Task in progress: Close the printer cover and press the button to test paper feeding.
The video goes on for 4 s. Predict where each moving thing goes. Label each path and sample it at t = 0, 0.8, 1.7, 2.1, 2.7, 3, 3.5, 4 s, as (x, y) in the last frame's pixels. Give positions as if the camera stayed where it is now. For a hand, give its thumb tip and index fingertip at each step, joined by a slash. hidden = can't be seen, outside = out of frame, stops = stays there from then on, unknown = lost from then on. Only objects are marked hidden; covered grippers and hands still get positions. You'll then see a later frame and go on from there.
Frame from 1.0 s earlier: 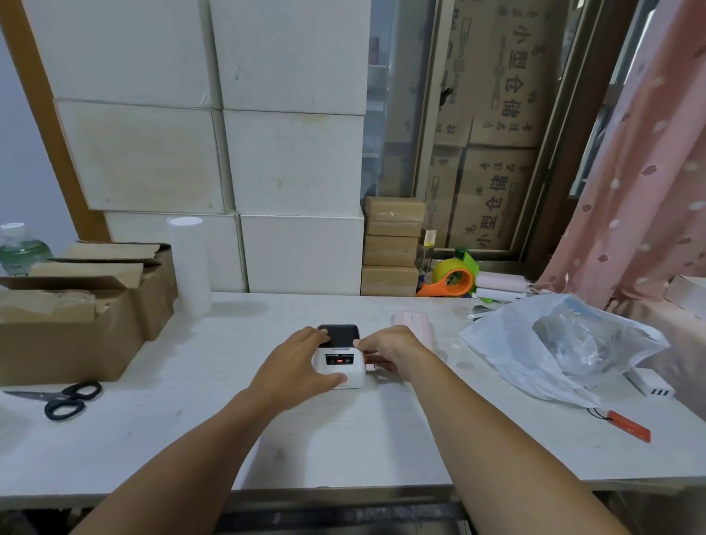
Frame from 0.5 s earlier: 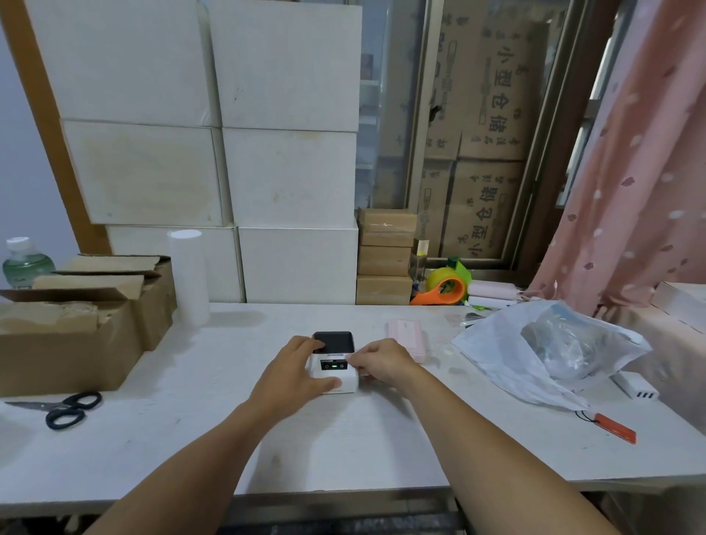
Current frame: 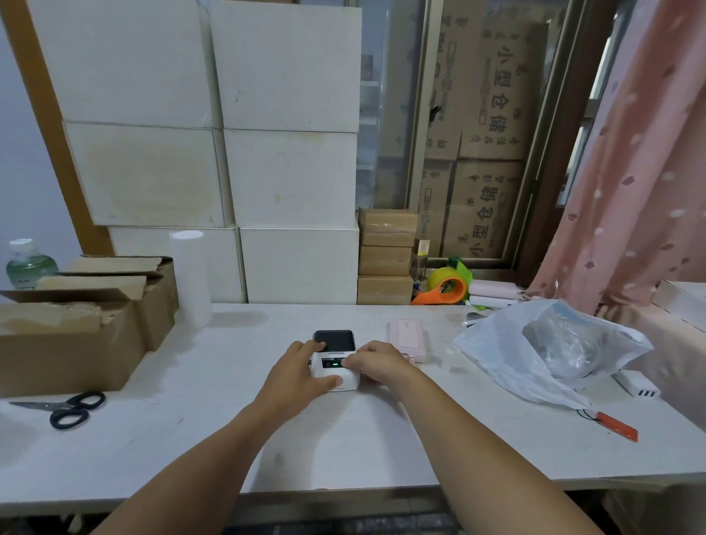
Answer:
left hand: (340, 377)/(324, 342) (339, 380)/(321, 339) (334, 386)/(329, 361) stops

